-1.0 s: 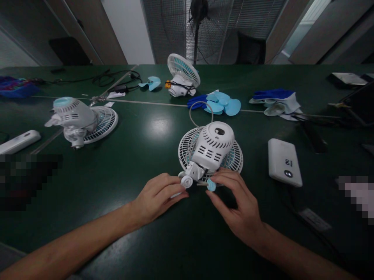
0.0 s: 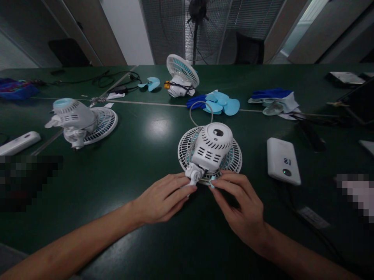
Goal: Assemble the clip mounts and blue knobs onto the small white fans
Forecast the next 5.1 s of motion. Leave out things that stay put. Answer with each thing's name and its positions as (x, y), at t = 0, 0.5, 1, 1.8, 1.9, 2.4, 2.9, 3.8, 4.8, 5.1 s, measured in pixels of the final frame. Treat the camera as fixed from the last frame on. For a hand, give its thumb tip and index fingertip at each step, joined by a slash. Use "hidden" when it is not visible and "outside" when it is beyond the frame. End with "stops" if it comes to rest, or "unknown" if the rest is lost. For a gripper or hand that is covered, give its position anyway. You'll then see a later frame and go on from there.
white plastic clip mount: (193, 179) (194, 178) (186, 175) (188, 177) (187, 177) (181, 177) (181, 178) (190, 196) stops
light blue knob screw: (212, 184) (211, 184) (201, 178) (196, 172) (196, 172) (190, 170) (190, 171) (197, 186) stops
left hand: (183, 198)/(196, 189) (185, 197)/(195, 188) (179, 191)/(192, 183) (181, 194)/(192, 180) (181, 193)/(192, 180) (176, 187)/(183, 174) (178, 170)/(186, 169) (184, 186)/(187, 186) (185, 184)/(187, 190) (185, 184)/(187, 190)
right hand: (218, 187)/(213, 183) (215, 186)/(212, 184) (212, 192)/(203, 176) (213, 194)/(200, 177) (211, 194)/(198, 176) (205, 196)/(190, 176) (205, 197)/(190, 177) (212, 200)/(199, 185) (211, 192)/(204, 192) (211, 194)/(204, 188)

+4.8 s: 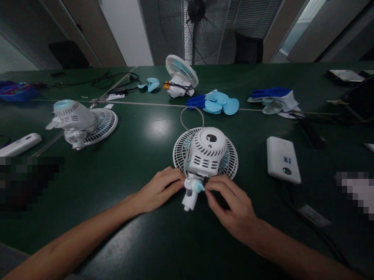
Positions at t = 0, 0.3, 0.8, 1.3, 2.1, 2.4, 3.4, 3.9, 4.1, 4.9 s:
right hand: (210, 191)/(203, 191) (210, 193)/(203, 187) (209, 195)/(201, 185) (210, 193)/(203, 185) (207, 200)/(201, 198) (212, 194)/(201, 183) (214, 200)/(200, 196) (213, 198)/(199, 189) (213, 196)/(199, 188) (208, 194)/(203, 186)

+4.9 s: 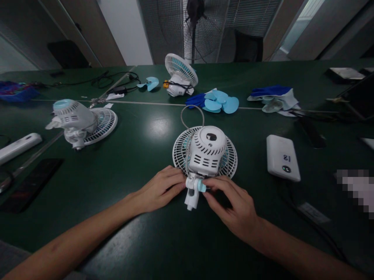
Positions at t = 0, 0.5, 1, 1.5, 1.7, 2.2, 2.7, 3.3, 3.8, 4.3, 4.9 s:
left hand: (186, 186)/(188, 191) (186, 186)/(188, 192) (184, 185)/(189, 187) (185, 185)/(191, 186) (185, 186)/(193, 186) (185, 186)/(189, 188) (185, 186)/(190, 189) (185, 187)/(189, 189) (185, 187)/(189, 190) (185, 186)/(189, 190) (184, 185)/(189, 182)
right hand: (208, 192)/(203, 184) (209, 192)/(205, 187) (208, 194)/(205, 190) (208, 192)/(204, 188) (210, 191)/(205, 189) (209, 193)/(204, 184) (209, 190)/(206, 189) (210, 193)/(203, 184) (208, 192)/(205, 192) (210, 194)/(204, 184) (207, 196)/(204, 194)

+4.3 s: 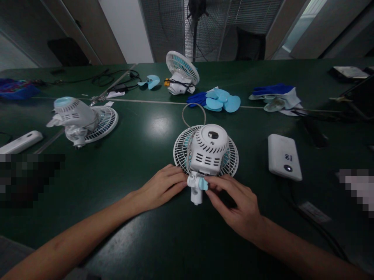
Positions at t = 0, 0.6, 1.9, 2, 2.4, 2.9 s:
left hand: (186, 185)/(190, 188) (185, 183)/(190, 180) (185, 184)/(191, 184) stops
right hand: (211, 193)/(206, 182) (208, 194)/(206, 193) (212, 190)/(205, 182) (212, 191)/(204, 182) stops

